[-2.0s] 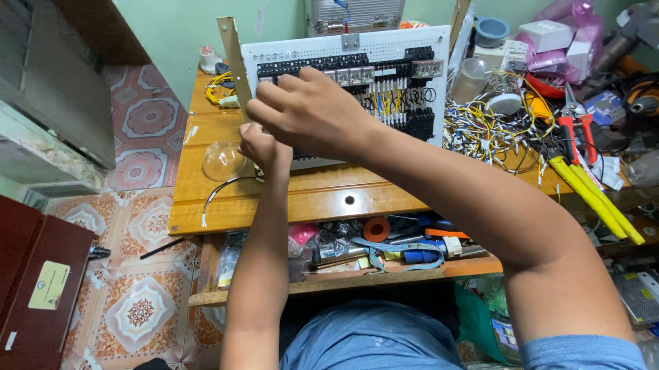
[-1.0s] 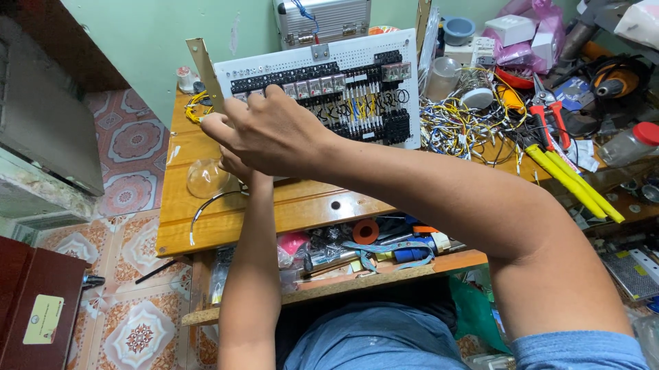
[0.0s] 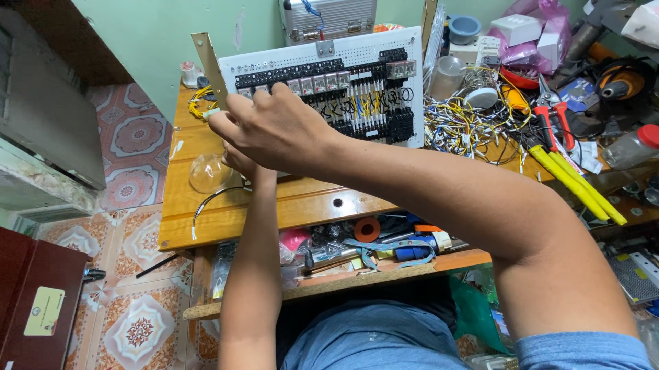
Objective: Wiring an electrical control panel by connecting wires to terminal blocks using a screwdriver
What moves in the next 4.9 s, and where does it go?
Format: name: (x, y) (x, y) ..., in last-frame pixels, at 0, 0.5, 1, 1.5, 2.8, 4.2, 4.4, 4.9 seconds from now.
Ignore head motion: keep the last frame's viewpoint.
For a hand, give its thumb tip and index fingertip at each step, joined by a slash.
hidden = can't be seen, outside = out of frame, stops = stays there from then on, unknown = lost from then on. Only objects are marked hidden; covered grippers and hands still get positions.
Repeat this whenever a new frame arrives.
orange and blue screwdriver: hidden hidden (255, 119) hidden (364, 193) stops
left hand: (260, 148)/(257, 163) (262, 127)/(260, 142) (259, 128)/(258, 138) (259, 133)/(257, 133) (263, 123)/(261, 125) (265, 126)/(254, 123) stops
right hand: (242, 122)/(235, 120) (247, 127)/(246, 129) (248, 129)/(254, 128) (239, 139)/(249, 134) (369, 163)/(366, 168) (364, 166)/(361, 171) stops

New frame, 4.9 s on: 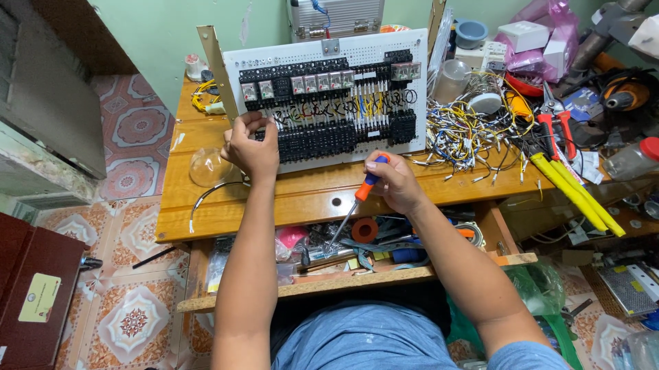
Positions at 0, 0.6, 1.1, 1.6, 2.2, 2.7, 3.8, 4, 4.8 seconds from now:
orange and blue screwdriver: (361, 193) (362, 194) (361, 194) (529, 118) (468, 173) (469, 158) (469, 123) (455, 117) (486, 94)
right hand: (366, 165)/(363, 170) (365, 165)/(363, 170) (366, 166)/(363, 170) (520, 77)/(517, 89) (456, 183)/(454, 171) (458, 168)/(461, 154) (469, 135)/(463, 117) (458, 127)/(451, 107) (467, 102)/(465, 92)

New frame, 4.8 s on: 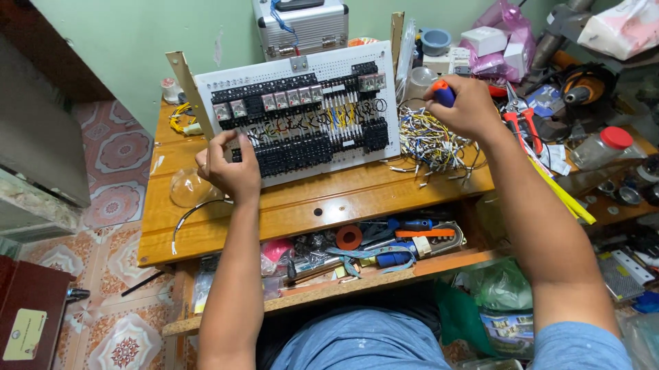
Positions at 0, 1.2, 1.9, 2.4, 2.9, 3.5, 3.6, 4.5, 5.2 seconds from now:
orange and blue screwdriver: (447, 100) (372, 185) (365, 185) (367, 185) (367, 184) (366, 184) (366, 181) stops
short black wire with white ends: (414, 101) (333, 175) (332, 175) (329, 171) (329, 174) (324, 183) (326, 182) (328, 183) (332, 185)
left hand: (240, 136)/(232, 134) (338, 185)/(335, 179) (334, 178)/(336, 178) (327, 170)/(331, 172) (328, 173)/(331, 174) (323, 176)/(329, 180) (326, 174)/(332, 178) (329, 175)/(333, 177) (333, 174)/(337, 178)
right hand: (430, 108)/(428, 99) (341, 173)/(342, 169) (336, 160)/(339, 161) (340, 166)/(341, 162) (342, 170)/(341, 163) (340, 176)/(336, 168) (340, 172)/(336, 165) (338, 174)/(336, 167) (339, 169)/(339, 162)

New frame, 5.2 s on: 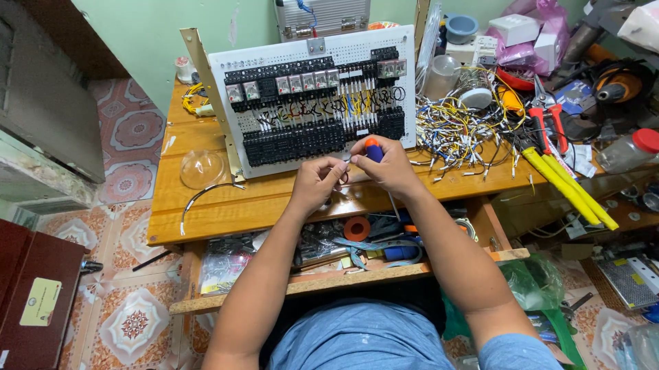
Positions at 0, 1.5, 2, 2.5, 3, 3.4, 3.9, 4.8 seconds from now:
orange and blue screwdriver: (381, 169) (374, 176) (376, 172) (375, 172) (376, 172) (378, 169) (377, 170) (343, 179)
short black wire with white ends: (343, 173) (337, 158) (336, 160) (337, 161) (336, 156) (246, 116) (248, 122) (266, 131)
left hand: (344, 162)/(349, 166) (338, 159)/(338, 151) (338, 159)/(335, 156) (341, 160)/(340, 161) (338, 158)/(338, 157) (243, 114)/(243, 113) (243, 118)/(245, 120) (262, 124)/(265, 125)
right hand: (352, 157)/(352, 149) (341, 165)/(344, 155) (345, 159)/(348, 151) (345, 159)/(347, 153) (345, 155)/(347, 148) (350, 153)/(352, 146) (347, 155)/(350, 148) (309, 170)/(311, 162)

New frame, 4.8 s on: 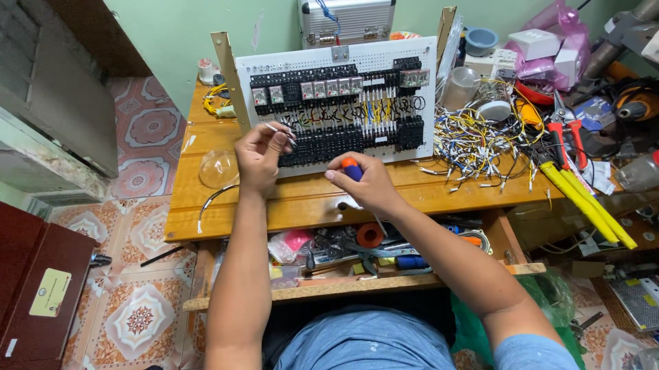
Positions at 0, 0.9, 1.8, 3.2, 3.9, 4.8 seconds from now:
orange and blue screwdriver: (361, 185) (352, 178) (359, 188) (353, 189) (348, 191) (348, 193)
short black wire with white ends: (287, 135) (322, 154) (327, 150) (278, 126) (267, 125) (266, 122)
left hand: (284, 128)/(287, 129) (327, 153)/(328, 155) (332, 155)/(327, 142) (280, 125)/(282, 131) (272, 124)/(270, 126) (270, 125)/(268, 123)
right hand: (328, 175)/(330, 167) (334, 170)/(339, 172) (331, 169)/(330, 171) (322, 173)/(320, 169) (318, 178)/(316, 177) (318, 179)/(318, 178)

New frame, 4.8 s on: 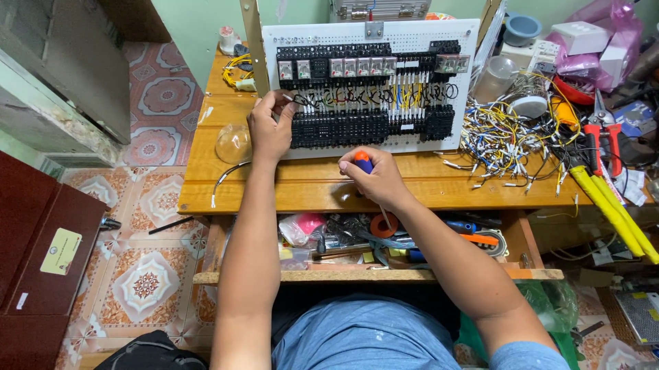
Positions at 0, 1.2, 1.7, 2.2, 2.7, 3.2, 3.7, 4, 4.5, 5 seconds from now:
orange and blue screwdriver: (371, 180) (362, 177) (363, 156) (318, 129) (298, 121) hidden hidden hidden hidden hidden
left hand: (294, 102)/(292, 100) (295, 108)/(294, 99) (295, 108)/(293, 99) (296, 109)/(293, 99) (297, 107)/(294, 99) (290, 109)/(290, 100) (292, 112)/(292, 99) (292, 115)/(293, 101) (293, 113)/(293, 100) (295, 110)/(294, 101)
right hand: (340, 163)/(340, 162) (336, 171)/(334, 169) (339, 162)/(339, 144) (312, 137)/(310, 121) (301, 145)/(294, 130) (296, 144)/(277, 131) (297, 142)/(284, 129) (295, 146)/(285, 133) (292, 147)/(284, 138) (291, 145)/(285, 129)

